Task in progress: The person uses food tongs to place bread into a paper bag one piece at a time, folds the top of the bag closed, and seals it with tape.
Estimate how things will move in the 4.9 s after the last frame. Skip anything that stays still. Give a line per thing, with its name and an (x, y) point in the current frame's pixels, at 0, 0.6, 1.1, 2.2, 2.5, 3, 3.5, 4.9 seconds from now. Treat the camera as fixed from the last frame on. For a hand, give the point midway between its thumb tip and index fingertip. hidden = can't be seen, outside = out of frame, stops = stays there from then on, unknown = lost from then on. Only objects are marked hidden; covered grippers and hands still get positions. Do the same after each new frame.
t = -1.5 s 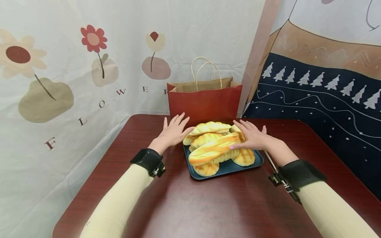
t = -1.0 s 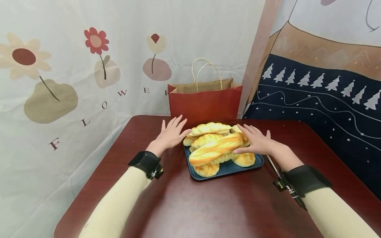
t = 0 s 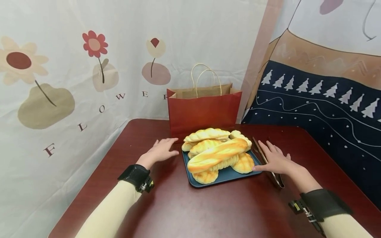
red paper bag: (204, 112) (204, 112) (204, 112) (204, 112) (204, 112) (204, 112) (199, 122) (182, 154)
metal food tongs: (267, 163) (267, 163) (276, 154) (276, 140) (278, 140) (280, 139) (279, 141) (271, 141)
blue tray of bread: (222, 163) (222, 163) (222, 164) (247, 163) stops
left hand: (179, 146) (184, 158) (186, 158) (213, 157) (206, 132) (176, 103) (175, 110) (202, 147)
right hand: (258, 155) (274, 165) (290, 160) (290, 155) (294, 157) (297, 158) (296, 159) (288, 151)

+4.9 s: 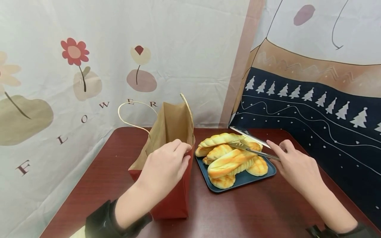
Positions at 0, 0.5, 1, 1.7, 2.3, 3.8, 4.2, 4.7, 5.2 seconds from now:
metal food tongs: (256, 145) (255, 143) (252, 145) (261, 139) (265, 122) (221, 145) (226, 147) (227, 146) (237, 148)
pale twisted bread: (220, 139) (220, 139) (220, 139) (224, 124) (219, 91) (170, 116) (176, 117) (179, 155) (179, 155)
left hand: (189, 154) (154, 123) (156, 135) (159, 137) (161, 137) (153, 134) stops
right hand: (273, 153) (270, 151) (267, 152) (278, 150) (281, 133) (238, 156) (242, 157) (243, 158) (256, 163)

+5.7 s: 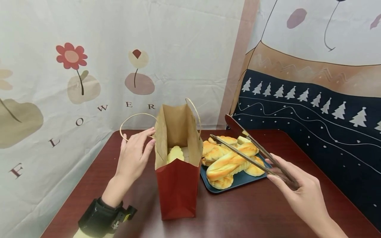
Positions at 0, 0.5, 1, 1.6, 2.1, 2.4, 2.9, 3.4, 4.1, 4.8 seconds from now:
metal food tongs: (255, 154) (253, 165) (251, 174) (248, 185) (248, 182) (247, 181) (247, 180) (252, 175) (261, 170) (264, 165)
long baguette: (232, 161) (232, 161) (232, 161) (232, 161) (232, 161) (231, 161) (232, 159) (234, 155) (237, 150) (236, 143)
right hand: (272, 168) (275, 179) (273, 189) (267, 197) (268, 193) (266, 190) (266, 191) (272, 190) (281, 184) (286, 179)

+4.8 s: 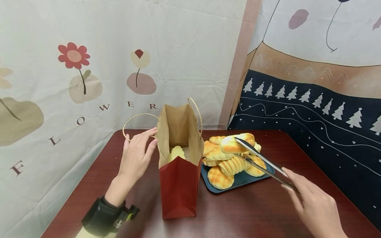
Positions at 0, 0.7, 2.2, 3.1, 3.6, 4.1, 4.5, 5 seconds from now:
metal food tongs: (265, 165) (266, 161) (265, 140) (239, 150) (231, 152) (229, 155) (232, 157) (232, 158)
long baguette: (238, 143) (237, 136) (223, 101) (207, 109) (195, 125) (196, 130) (200, 133) (200, 137)
right hand: (287, 179) (288, 176) (281, 156) (257, 167) (251, 174) (250, 176) stops

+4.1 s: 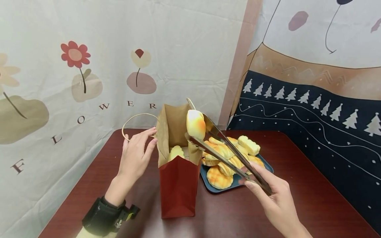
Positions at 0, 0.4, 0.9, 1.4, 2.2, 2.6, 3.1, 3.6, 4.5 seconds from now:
metal food tongs: (229, 153) (231, 155) (231, 157) (234, 155) (246, 150) (247, 154) (248, 162) (252, 168) (252, 170)
long baguette: (195, 127) (199, 130) (199, 134) (186, 143) stops
right hand: (249, 175) (250, 175) (249, 177) (252, 176) (260, 169) (262, 171) (265, 176) (269, 179) (270, 181)

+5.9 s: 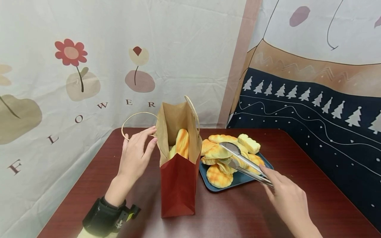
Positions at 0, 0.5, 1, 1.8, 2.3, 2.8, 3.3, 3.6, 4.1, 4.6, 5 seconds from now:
metal food tongs: (246, 165) (240, 162) (239, 163) (237, 164) (237, 165) (241, 162) (244, 158) (245, 156) (250, 151) (249, 153) (232, 163)
ridged oval bread: (219, 151) (219, 151) (219, 151) (219, 151) (221, 151) (224, 143) (226, 139) (226, 134) (228, 120) (225, 115) (205, 128)
right hand: (264, 178) (257, 177) (253, 177) (252, 184) (254, 187) (258, 188) (260, 187) (262, 185) (262, 185) (256, 187) (246, 196)

